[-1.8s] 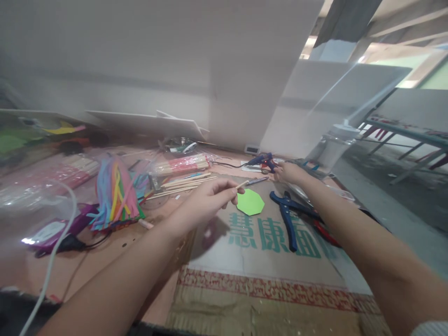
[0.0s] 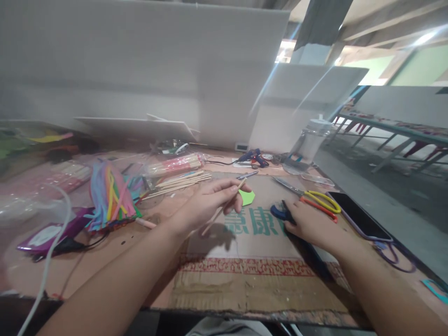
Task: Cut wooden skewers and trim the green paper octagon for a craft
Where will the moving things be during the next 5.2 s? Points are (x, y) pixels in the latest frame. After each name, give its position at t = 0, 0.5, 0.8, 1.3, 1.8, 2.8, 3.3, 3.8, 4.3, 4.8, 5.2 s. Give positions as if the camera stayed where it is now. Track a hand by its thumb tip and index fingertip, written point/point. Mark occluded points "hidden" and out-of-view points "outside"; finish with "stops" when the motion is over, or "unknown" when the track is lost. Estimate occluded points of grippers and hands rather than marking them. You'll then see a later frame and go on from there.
wooden skewer: (224, 206) (233, 223) (230, 212) (228, 201) (229, 200) (237, 201) hidden hidden hidden (230, 221) (229, 220)
blue-handled cutter: (288, 219) (276, 201) (276, 204) (268, 206) (266, 205) (270, 203) (269, 215) (279, 211) (280, 210) (297, 187) (290, 192)
left hand: (241, 188)/(250, 192) (239, 183)/(241, 188) (231, 177)/(235, 182) (212, 169)/(218, 166) (214, 165)/(216, 167) (256, 206)/(245, 216) (250, 201)/(252, 209) (245, 205)/(254, 208) (248, 204)/(255, 207) (254, 193)/(256, 186) (250, 191)/(251, 194)
right hand: (286, 220)/(283, 204) (274, 205)/(272, 179) (273, 204)/(271, 175) (267, 207)/(263, 179) (266, 207)/(261, 182) (265, 212)/(273, 177) (271, 223)/(267, 200) (277, 220)/(273, 197) (275, 221)/(270, 198) (277, 198)/(275, 186) (273, 201)/(271, 187)

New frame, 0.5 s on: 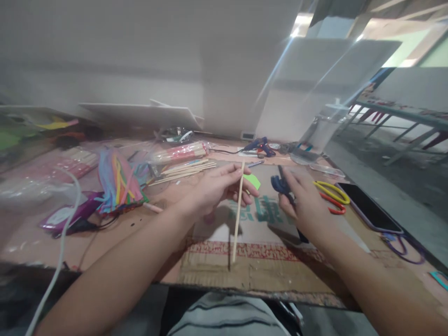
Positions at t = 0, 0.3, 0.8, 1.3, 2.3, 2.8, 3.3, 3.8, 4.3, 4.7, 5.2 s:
wooden skewer: (239, 211) (236, 201) (233, 190) (235, 188) (243, 189) hidden hidden hidden (236, 208) (235, 208) (245, 184)
blue-handled cutter: (285, 189) (283, 194) (277, 196) (275, 194) (286, 189) (285, 200) (297, 196) (296, 195) (312, 174) (303, 179) (297, 182)
left hand: (246, 171)/(248, 176) (238, 166)/(241, 170) (218, 157)/(225, 155) (220, 153)/(222, 154) (263, 195)/(252, 205) (257, 189)/(259, 197) (252, 193)/(261, 196) (255, 192)/(263, 196) (262, 181)/(263, 175) (258, 179)/(258, 183) (254, 178)/(260, 177)
right hand: (281, 195)/(280, 168) (280, 194)/(280, 164) (273, 197)/(270, 169) (273, 197)/(269, 171) (271, 202)/(282, 166) (278, 212)/(275, 189) (285, 210)/(282, 186) (282, 210)/(278, 187) (285, 188)/(283, 176) (281, 191)/(279, 177) (276, 198)/(277, 178)

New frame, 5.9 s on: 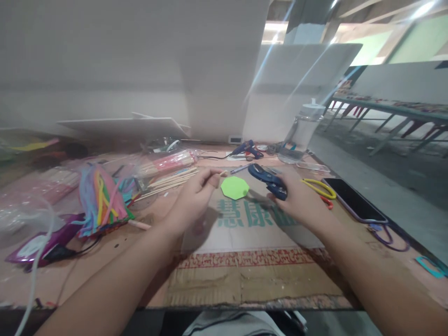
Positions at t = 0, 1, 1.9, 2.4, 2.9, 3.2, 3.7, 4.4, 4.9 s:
wooden skewer: (221, 175) (221, 179) (229, 187) (231, 190) (233, 193) (234, 195) (235, 195) (237, 196) (240, 198)
blue-handled cutter: (271, 183) (252, 182) stops
red and yellow scissors: (313, 186) hidden (243, 189) (242, 190) (243, 193) (244, 194) (248, 194) (248, 194) (251, 196)
left hand: (220, 176)/(226, 177) (223, 179)/(227, 182) (227, 188)/(236, 192) (231, 191)/(239, 194) (230, 199)/(239, 200) (228, 202)/(241, 201) (232, 201)/(242, 203) (230, 201)/(238, 206) (233, 205)/(240, 206)

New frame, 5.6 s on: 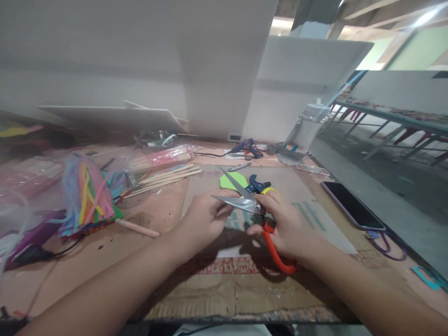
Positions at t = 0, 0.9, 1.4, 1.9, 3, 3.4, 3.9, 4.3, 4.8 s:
wooden skewer: hidden hidden (198, 204) (204, 201) (226, 196) (235, 193) (196, 198) (201, 199) (202, 197)
blue-handled cutter: (259, 186) (259, 186) (262, 195) (261, 191) (258, 189) (259, 204) (256, 206) (257, 210) (258, 216)
red and yellow scissors: (258, 207) (289, 180) (298, 182) stops
left hand: (232, 208)/(243, 212) (213, 171)/(218, 176) (230, 206)/(225, 203) (251, 226)/(253, 226) (230, 185)/(233, 196) (235, 196)/(244, 195) (232, 208)/(240, 218) (238, 214)/(248, 220) (232, 215)/(236, 228)
right hand: (245, 228)/(249, 206) (275, 189)/(276, 173) (273, 189)/(281, 199) unknown

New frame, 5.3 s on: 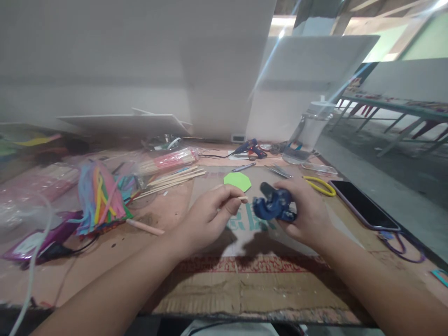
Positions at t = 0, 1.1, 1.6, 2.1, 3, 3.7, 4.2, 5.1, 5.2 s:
wooden skewer: (239, 199) (208, 192) (238, 197) (202, 195) (236, 202) (215, 196) (201, 191) (208, 188) hidden
blue-handled cutter: (274, 205) (261, 214) (272, 199) (260, 208) (266, 215) (260, 207) (262, 208) (265, 213) (265, 207)
left hand: (242, 200)/(246, 204) (234, 210)/(239, 224) (239, 198)/(243, 209) (239, 206)/(241, 219) (240, 205)/(245, 216) (241, 202)/(247, 207) (238, 204)/(244, 214) (239, 205)/(244, 213) (238, 199)/(243, 205)
right hand: (275, 209)/(272, 189) (271, 218)/(268, 208) (272, 207)/(271, 188) (268, 212)/(262, 195) (275, 216)/(272, 210) (267, 214)/(260, 197) (269, 212)/(264, 198) (278, 214)/(275, 209) (282, 210)/(277, 205)

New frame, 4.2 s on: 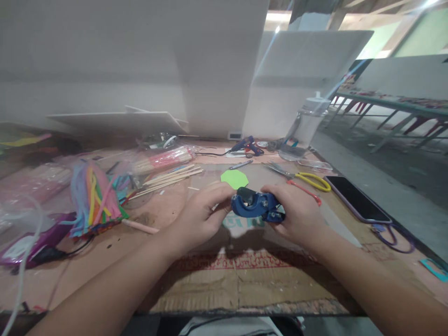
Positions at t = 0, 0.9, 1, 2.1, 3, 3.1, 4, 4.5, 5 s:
blue-handled cutter: (258, 205) (261, 210) (262, 204) (276, 175) (276, 171) stops
green paper octagon: (234, 178) (234, 178) (234, 178) (234, 178) (231, 177) (230, 177) (220, 175) (218, 168) (216, 160)
left hand: (234, 201)/(240, 211) (235, 202)/(241, 210) (234, 197)/(239, 202) (236, 191)/(237, 193) (218, 184)/(222, 178) (216, 184)/(221, 177) (223, 183)/(206, 179) (217, 179)/(207, 176) (209, 168)/(208, 167)
right hand: (265, 209)/(260, 195) (275, 211)/(271, 206) (279, 206)/(274, 202) (267, 189)/(271, 165) (252, 197)/(249, 181) (243, 208)/(241, 186) (246, 186)/(242, 173) (233, 198)/(224, 199) (222, 181)/(217, 171)

